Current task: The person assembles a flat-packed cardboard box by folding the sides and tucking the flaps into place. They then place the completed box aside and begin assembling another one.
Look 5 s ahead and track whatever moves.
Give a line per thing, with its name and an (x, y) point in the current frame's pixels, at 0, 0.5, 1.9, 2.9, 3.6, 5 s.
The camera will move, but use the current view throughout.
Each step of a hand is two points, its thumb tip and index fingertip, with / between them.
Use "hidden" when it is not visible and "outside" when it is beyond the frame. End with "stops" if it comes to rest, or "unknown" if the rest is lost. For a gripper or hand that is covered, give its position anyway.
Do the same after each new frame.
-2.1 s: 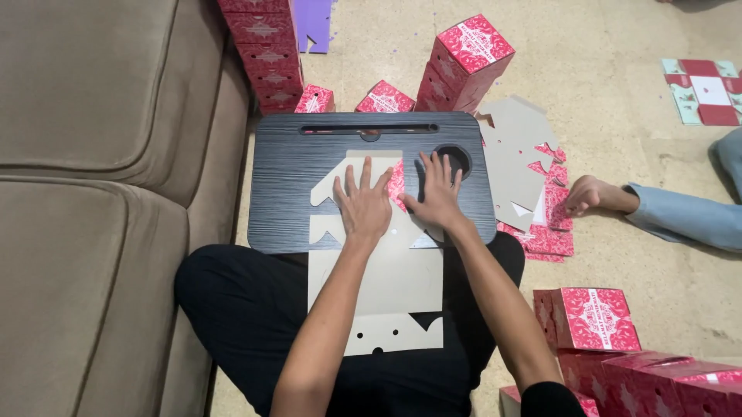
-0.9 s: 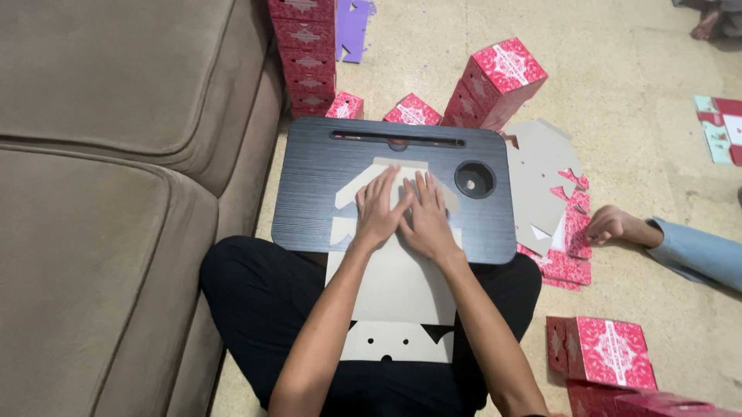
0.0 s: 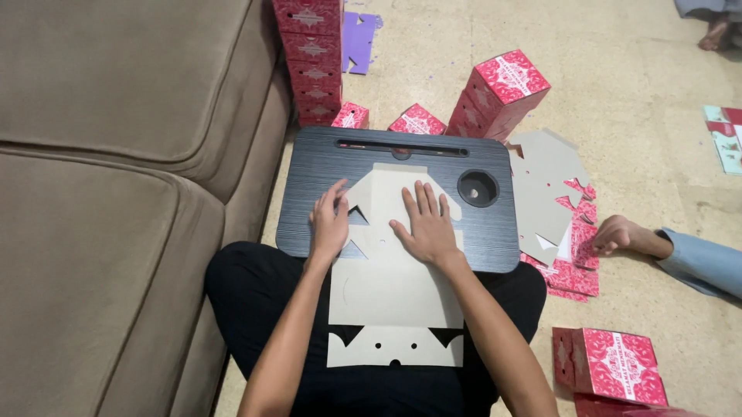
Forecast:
left hand: (344, 199)/(345, 180) (371, 205)/(388, 191) (387, 211)/(384, 182) (388, 210)/(384, 181) (376, 193)/(380, 180) (405, 229)/(387, 182)
right hand: (390, 221)/(404, 192) (398, 216)/(399, 197) (396, 217)/(401, 203) (397, 216)/(402, 204) (397, 216)/(402, 204) (406, 210)/(406, 199)

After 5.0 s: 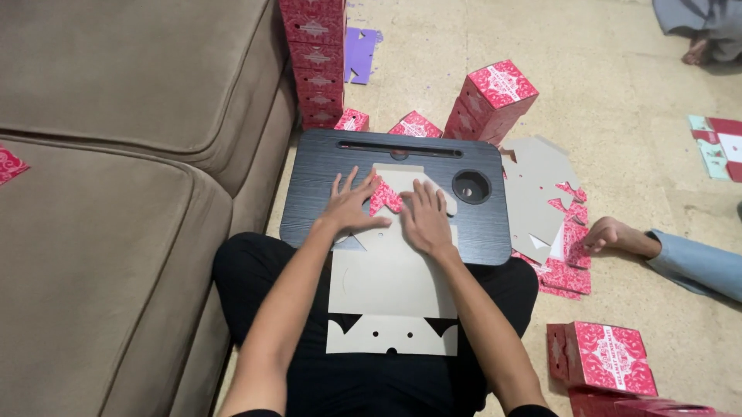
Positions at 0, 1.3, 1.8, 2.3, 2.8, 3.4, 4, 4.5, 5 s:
flat cardboard box blank with pink patterned outside: (394, 255) (394, 242) stops
left hand: (398, 223)/(382, 180) (347, 199)/(357, 201) (384, 226)/(390, 221) (384, 225)/(396, 216) (388, 228)/(395, 217) (382, 221)/(397, 209) (385, 222)/(399, 208) (387, 224)/(394, 216) (391, 224)/(401, 210)
right hand: (399, 206)/(400, 196) (443, 204)/(435, 204) (437, 224)/(423, 232) (395, 182)/(388, 161) (357, 181)/(392, 147) (392, 182)/(425, 153) (412, 182)/(428, 159) (364, 181)/(387, 154) (391, 183)/(421, 161)

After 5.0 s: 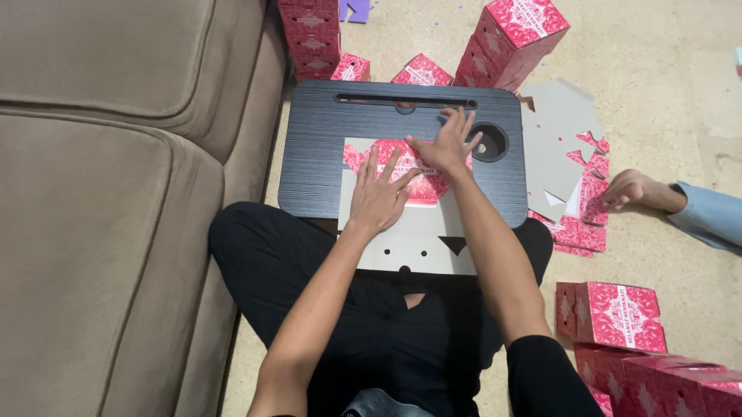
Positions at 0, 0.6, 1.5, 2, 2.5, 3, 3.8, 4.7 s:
flat cardboard box blank with pink patterned outside: (407, 205) (408, 205) (407, 188) (408, 191) (405, 187) (401, 189) (404, 184) (406, 186)
left hand: (410, 188)/(420, 172) (426, 203)/(422, 173) (433, 166)/(428, 155) (433, 201)/(437, 178) (422, 183)/(426, 157) (422, 184)/(422, 169) stops
right hand: (408, 141)/(442, 114) (441, 171)/(463, 145) (440, 224)/(460, 203) (452, 190)/(474, 172) (434, 184)/(426, 173) (430, 153)/(457, 120) (438, 154)/(466, 121) (431, 173)/(455, 129)

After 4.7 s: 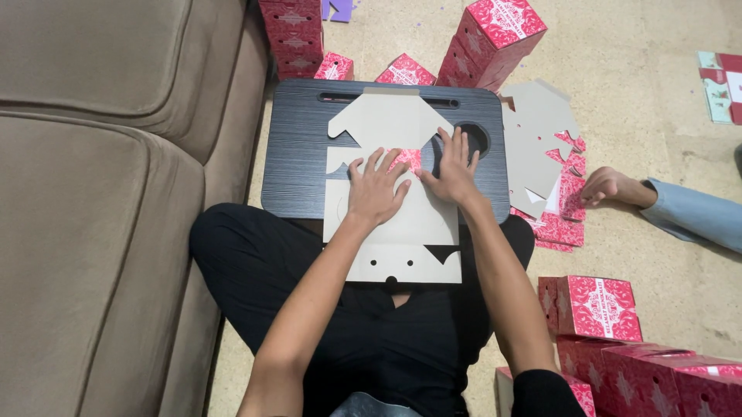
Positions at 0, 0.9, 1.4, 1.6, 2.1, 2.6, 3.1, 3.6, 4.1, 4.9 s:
left hand: (408, 181)/(407, 169) (384, 166)/(374, 134) (405, 174)/(400, 156) (404, 175)/(399, 160) (349, 179)/(334, 150) (367, 170)/(361, 139) (364, 153)/(373, 149) (372, 157)/(368, 139) (373, 182)/(363, 133) (372, 164)/(362, 128)
right hand: (416, 173)/(439, 129) (390, 210)/(384, 202) (386, 193)/(392, 162) (385, 193)/(392, 162) (381, 187)/(393, 159) (374, 184)/(386, 149) (377, 189)/(382, 162) (378, 191)/(381, 166) (380, 188)/(383, 165) (384, 187)/(386, 163)

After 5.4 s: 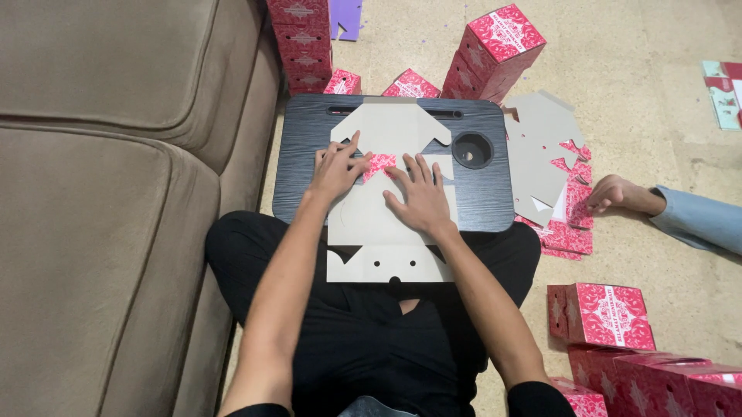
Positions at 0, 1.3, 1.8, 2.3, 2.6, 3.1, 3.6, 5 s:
left hand: (370, 165)/(357, 134) (355, 169)/(315, 119) (375, 177)/(376, 167) (423, 247)/(414, 204) (416, 241)/(420, 211) (426, 247)/(422, 213) (396, 203)/(395, 172) (398, 205)/(395, 186)
right hand: (384, 192)/(386, 170) (390, 190)/(399, 165) (387, 186)/(395, 164) (452, 173)/(445, 166) (447, 231)/(462, 213) (435, 241)/(457, 218) (394, 255)/(401, 216) (413, 205)/(445, 165)

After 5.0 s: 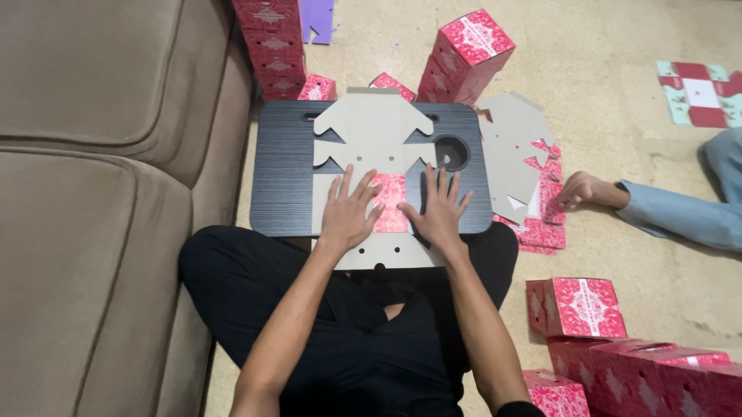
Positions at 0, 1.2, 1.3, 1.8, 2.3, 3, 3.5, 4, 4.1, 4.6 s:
left hand: (384, 206)/(380, 187) (369, 190)/(374, 166) (371, 191)/(378, 173) (336, 184)/(315, 163) (332, 179)/(316, 157) (369, 199)/(367, 181) (356, 198)/(360, 173) (362, 218)/(359, 174) (362, 221)/(359, 174) (365, 228)/(363, 174)
right hand: (398, 205)/(428, 165) (367, 247)/(356, 240) (382, 230)/(379, 213) (374, 205)/(392, 176) (366, 212)/(392, 173) (369, 211)/(374, 179) stops

